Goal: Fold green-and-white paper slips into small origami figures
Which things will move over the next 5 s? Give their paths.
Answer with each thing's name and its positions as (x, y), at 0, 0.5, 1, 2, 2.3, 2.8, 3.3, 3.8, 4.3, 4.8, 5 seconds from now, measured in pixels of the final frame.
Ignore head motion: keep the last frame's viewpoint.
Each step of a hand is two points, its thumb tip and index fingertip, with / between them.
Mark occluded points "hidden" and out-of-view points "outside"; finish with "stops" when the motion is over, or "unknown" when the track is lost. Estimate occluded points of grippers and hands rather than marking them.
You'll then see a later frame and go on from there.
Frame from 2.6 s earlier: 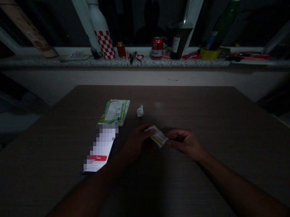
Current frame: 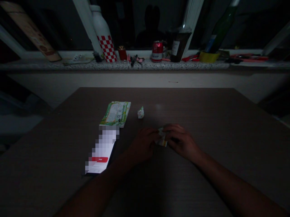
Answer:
left hand: (152, 142)/(163, 138) (155, 145)/(160, 139) (158, 150)/(161, 142) (153, 152)/(162, 149) (151, 152)/(160, 150) (152, 152)/(159, 151) (152, 151)/(155, 153) (153, 148)/(157, 148) (156, 140)/(156, 141) stops
right hand: (167, 139)/(164, 141) (171, 139)/(168, 141) (175, 141)/(166, 142) (167, 145)/(161, 140) (168, 145)/(161, 140) (165, 146)/(159, 139) (165, 147)/(159, 140) (166, 147)/(159, 140) (165, 146)/(159, 138) stops

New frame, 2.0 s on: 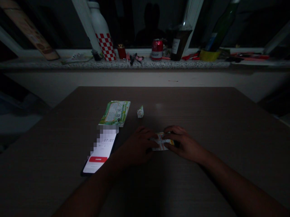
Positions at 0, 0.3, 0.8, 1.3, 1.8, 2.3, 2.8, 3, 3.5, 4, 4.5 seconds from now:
left hand: (153, 152)/(162, 148) (151, 151)/(160, 150) (152, 151)/(159, 151) (151, 151)/(155, 152) (153, 148)/(157, 148) (156, 140)/(156, 141) stops
right hand: (168, 144)/(161, 140) (168, 144)/(161, 140) (165, 146)/(159, 139) (165, 146)/(159, 139) (166, 147)/(159, 139) (165, 146)/(159, 137) (164, 146)/(160, 137) (164, 145)/(160, 137) (165, 147)/(160, 138) (165, 147)/(158, 138) (161, 142)/(157, 139)

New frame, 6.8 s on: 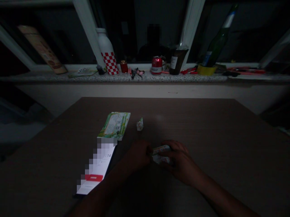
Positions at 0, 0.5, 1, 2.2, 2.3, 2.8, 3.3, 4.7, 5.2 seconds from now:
small green-and-white paper slip: (161, 155) (162, 156) (163, 152) (164, 155) (165, 155) (164, 154) (163, 149) (168, 146) (164, 153)
left hand: (149, 157)/(151, 154) (147, 157)/(152, 155) (154, 156)/(157, 154) (163, 160)/(162, 162) (163, 159)/(162, 162) (160, 154)/(158, 158) (145, 142)/(144, 145) (165, 169)/(173, 149) (164, 166)/(167, 161)
right hand: (163, 163)/(157, 154) (165, 169)/(157, 154) (165, 160)/(161, 154) (169, 163)/(165, 162) (168, 163)/(166, 162) (169, 163)/(166, 161) (174, 159)/(172, 159) (172, 147)/(169, 147) (169, 155)/(165, 156)

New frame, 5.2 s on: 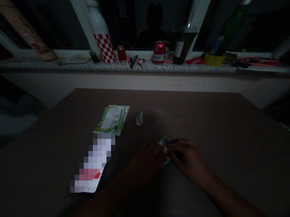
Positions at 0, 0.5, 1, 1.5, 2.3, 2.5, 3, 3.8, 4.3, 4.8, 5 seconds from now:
small green-and-white paper slip: (165, 149) (162, 151) (159, 151) (160, 150) stops
left hand: (164, 162)/(168, 157) (155, 162)/(164, 162) (151, 158)/(158, 159) (153, 150)/(154, 153) (153, 147)/(153, 149) stops
right hand: (170, 152)/(165, 152) (166, 155)/(160, 149) (164, 157)/(158, 150) (166, 158)/(158, 148) (164, 156)/(159, 148) (164, 157)/(159, 148) (165, 157)/(156, 149) stops

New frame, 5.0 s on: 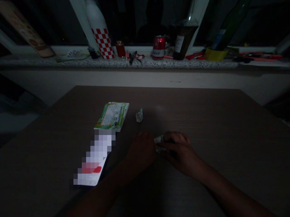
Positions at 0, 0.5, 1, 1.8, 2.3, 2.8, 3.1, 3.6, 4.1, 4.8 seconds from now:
small green-and-white paper slip: (159, 144) (160, 143) (160, 143) (159, 143) (159, 144) (158, 144) (157, 144) (160, 141) (163, 151) (170, 158)
left hand: (153, 143)/(152, 144) (154, 143)/(152, 144) (153, 143)/(152, 144) (159, 151)/(153, 145) (155, 148)/(153, 145) (147, 146)/(151, 144) (144, 145)/(150, 143) (157, 151)/(159, 150) (162, 154)/(161, 154) (160, 157)/(161, 158)
right hand: (163, 152)/(156, 145) (162, 152)/(156, 146) (160, 151)/(156, 146) (164, 152)/(156, 145) (163, 152)/(156, 144) (162, 153)/(156, 145) (164, 155)/(157, 145) (163, 151)/(160, 150) (167, 150)/(165, 154) (170, 143)/(173, 151)

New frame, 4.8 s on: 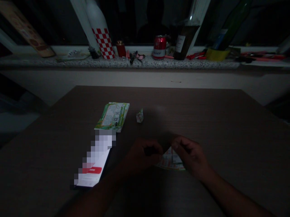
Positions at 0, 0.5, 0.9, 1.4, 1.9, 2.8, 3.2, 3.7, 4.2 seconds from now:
small green-and-white paper slip: (171, 160) (179, 145) (166, 156) (162, 156) stops
left hand: (161, 159)/(162, 159) (152, 154)/(151, 154) (163, 168)/(169, 152) (160, 166)/(163, 154) (160, 162)/(160, 159) (158, 152)/(157, 153) stops
right hand: (172, 144)/(174, 152) (183, 131)/(183, 138) (167, 144)/(164, 142) (167, 167)/(161, 154) (167, 162)/(162, 156) (166, 154)/(162, 154) (165, 153)/(163, 155) (163, 156)/(161, 154) (164, 156)/(162, 156)

